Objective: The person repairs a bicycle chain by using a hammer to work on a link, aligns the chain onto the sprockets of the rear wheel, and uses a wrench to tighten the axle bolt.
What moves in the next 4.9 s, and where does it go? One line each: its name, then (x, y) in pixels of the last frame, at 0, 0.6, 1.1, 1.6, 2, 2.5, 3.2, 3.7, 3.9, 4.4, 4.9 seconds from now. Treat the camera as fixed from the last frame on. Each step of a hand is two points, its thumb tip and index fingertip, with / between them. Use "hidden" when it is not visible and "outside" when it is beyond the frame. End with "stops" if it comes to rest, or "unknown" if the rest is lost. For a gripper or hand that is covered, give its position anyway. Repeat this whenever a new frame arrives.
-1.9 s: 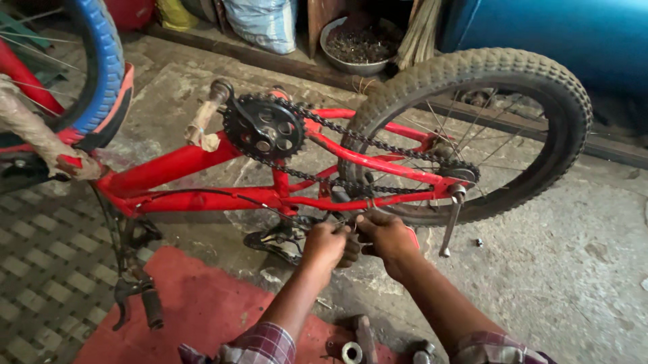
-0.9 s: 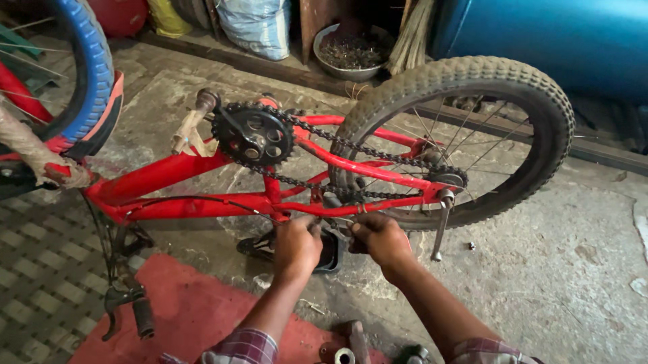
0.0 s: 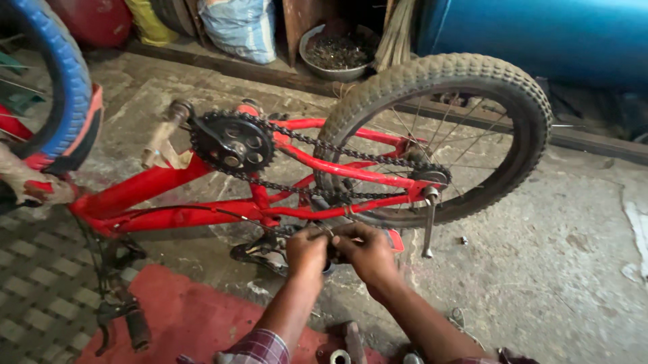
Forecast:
left hand: (328, 234)/(331, 230) (330, 232)/(331, 229) (329, 228)/(331, 229) (329, 230)/(327, 230) (329, 232)/(328, 229) (332, 228)/(331, 228) (327, 233)/(327, 230) (325, 226)/(321, 228) (324, 227)/(323, 231) (308, 227)/(311, 228) (327, 234)/(330, 236)
right hand: (337, 241)/(334, 238) (338, 240)/(338, 236) (338, 239)/(337, 242) (346, 245)/(348, 240) (345, 253)/(345, 243) (355, 242)/(353, 243) (338, 230)/(336, 230) (333, 235)/(331, 230) (331, 238)/(334, 225) (339, 235)/(344, 223) (344, 226)/(340, 223)

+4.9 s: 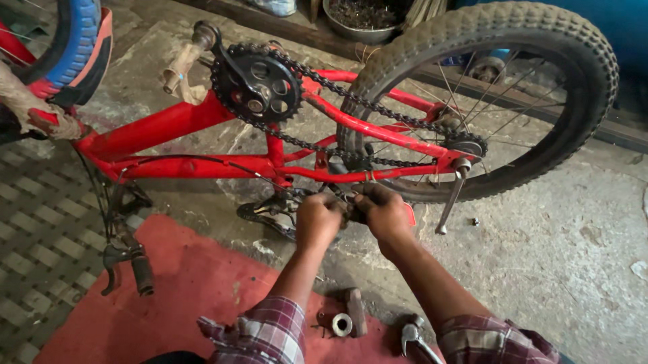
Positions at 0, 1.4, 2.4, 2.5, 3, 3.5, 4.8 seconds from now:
left hand: (338, 202)/(341, 204) (338, 206)/(337, 200) (336, 202)/(337, 202) (337, 202)/(338, 200) (336, 203)/(340, 198) (337, 199)/(337, 204) (340, 188)/(339, 199)
right hand: (358, 195)/(354, 191) (357, 206)/(353, 201) (354, 208)/(351, 204) (353, 209)/(351, 205) (354, 208)/(347, 194) (351, 204)/(345, 198) (362, 204)/(364, 195)

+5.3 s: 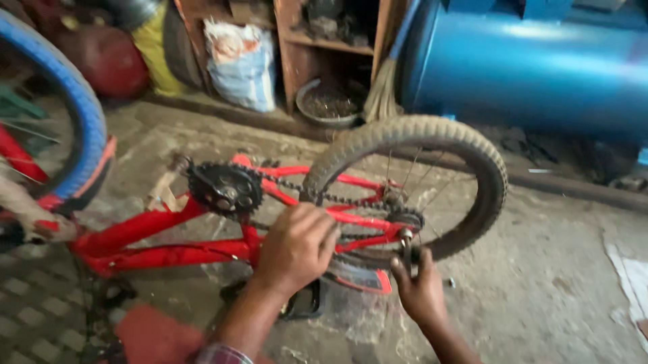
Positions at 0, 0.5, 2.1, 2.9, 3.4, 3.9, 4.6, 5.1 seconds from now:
long silver ring spanner: (408, 258) (409, 259) (450, 223) (410, 206) (429, 269) (436, 283) (441, 289) (444, 263)
red bicycle: (251, 238) (257, 231) (256, 232) (249, 230) (249, 232) (228, 228) (251, 232) (249, 231)
left hand: (330, 226)/(325, 216) (332, 223)/(304, 185) (343, 227)/(303, 195) (345, 221)/(308, 204) (343, 222)/(303, 203) (284, 206)/(274, 176) (281, 195)/(289, 210) (319, 219)/(297, 183)
right hand: (397, 261)/(413, 252) (405, 255)/(401, 262) (478, 217)/(496, 205) (403, 168)/(403, 165) (456, 280)/(448, 290) (414, 231)/(408, 246) (408, 240)/(404, 249) (419, 251)/(418, 251)

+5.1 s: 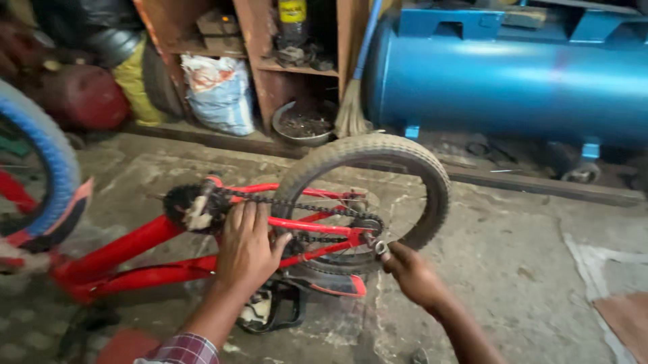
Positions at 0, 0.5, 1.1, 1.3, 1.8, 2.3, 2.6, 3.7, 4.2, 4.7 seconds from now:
long silver ring spanner: (397, 265) (377, 277) (380, 264) (399, 242) (328, 246) (395, 262) (371, 272) (371, 272) (371, 272) (376, 268)
left hand: (289, 234)/(266, 203) (316, 237)/(279, 199) (315, 237)/(278, 210) (314, 240)/(277, 219) (301, 226)/(283, 208) (315, 238)/(280, 222) (316, 240)/(282, 224) (291, 215)/(279, 220) (292, 213)/(276, 195) (314, 240)/(275, 190)
right hand: (384, 255)/(385, 255) (376, 256)/(373, 264) (387, 279)/(389, 297) (419, 256)/(423, 239) (289, 258)/(284, 238) (421, 289)/(420, 290) (399, 287)/(398, 274) (436, 178)/(443, 159) (424, 204)/(434, 202) (377, 270)/(370, 274)

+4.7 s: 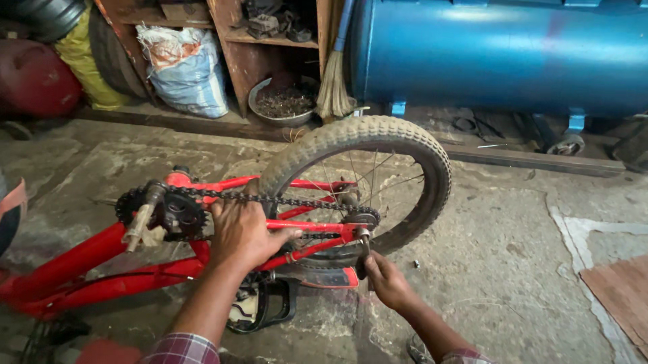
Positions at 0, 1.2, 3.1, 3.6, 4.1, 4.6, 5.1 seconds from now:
long silver ring spanner: (368, 258) (335, 260) (297, 229) stops
large dark open-end wrench: hidden hidden outside outside outside (450, 188) (352, 225)
red bicycle: (201, 253) (195, 256) hidden hidden (232, 220) (200, 257) (201, 250)
left hand: (300, 233)/(252, 180) (278, 229)/(254, 186) unknown
right hand: (366, 258)/(359, 262) (313, 299)/(302, 271) outside outside outside (451, 196)/(445, 192) (346, 237)/(339, 227)

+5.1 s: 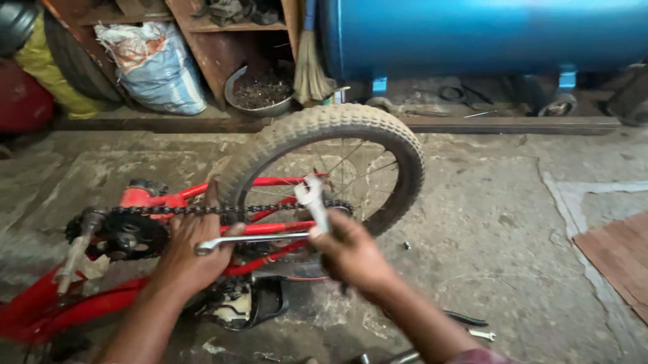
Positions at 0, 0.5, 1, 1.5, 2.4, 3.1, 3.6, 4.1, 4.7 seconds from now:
long silver ring spanner: (263, 239) (341, 241) (376, 223) (345, 255) (355, 300) (349, 320) stops
large dark open-end wrench: (322, 222) (309, 256) (380, 193) (358, 261) (362, 233) (412, 201) (443, 187) (434, 186) (432, 174)
red bicycle: (167, 263) (168, 258) (166, 266) (161, 265) (178, 272) (181, 265) (187, 264) (188, 265) (193, 262)
left hand: (236, 223)/(207, 190) (220, 273)/(224, 211) (227, 242)/(225, 210) (215, 220)/(223, 216) (348, 225)/(334, 239) (327, 215)/(340, 220) (327, 217)/(342, 224) (334, 218)/(346, 228) (349, 240)/(312, 207)
right hand: (320, 234)/(312, 223) (320, 263)/(317, 255) (355, 229)/(368, 189) (358, 272)/(345, 241) (346, 255)/(346, 245) (407, 206)/(401, 202) (435, 183)/(425, 183) (425, 183)/(416, 184) (446, 163)/(468, 143)

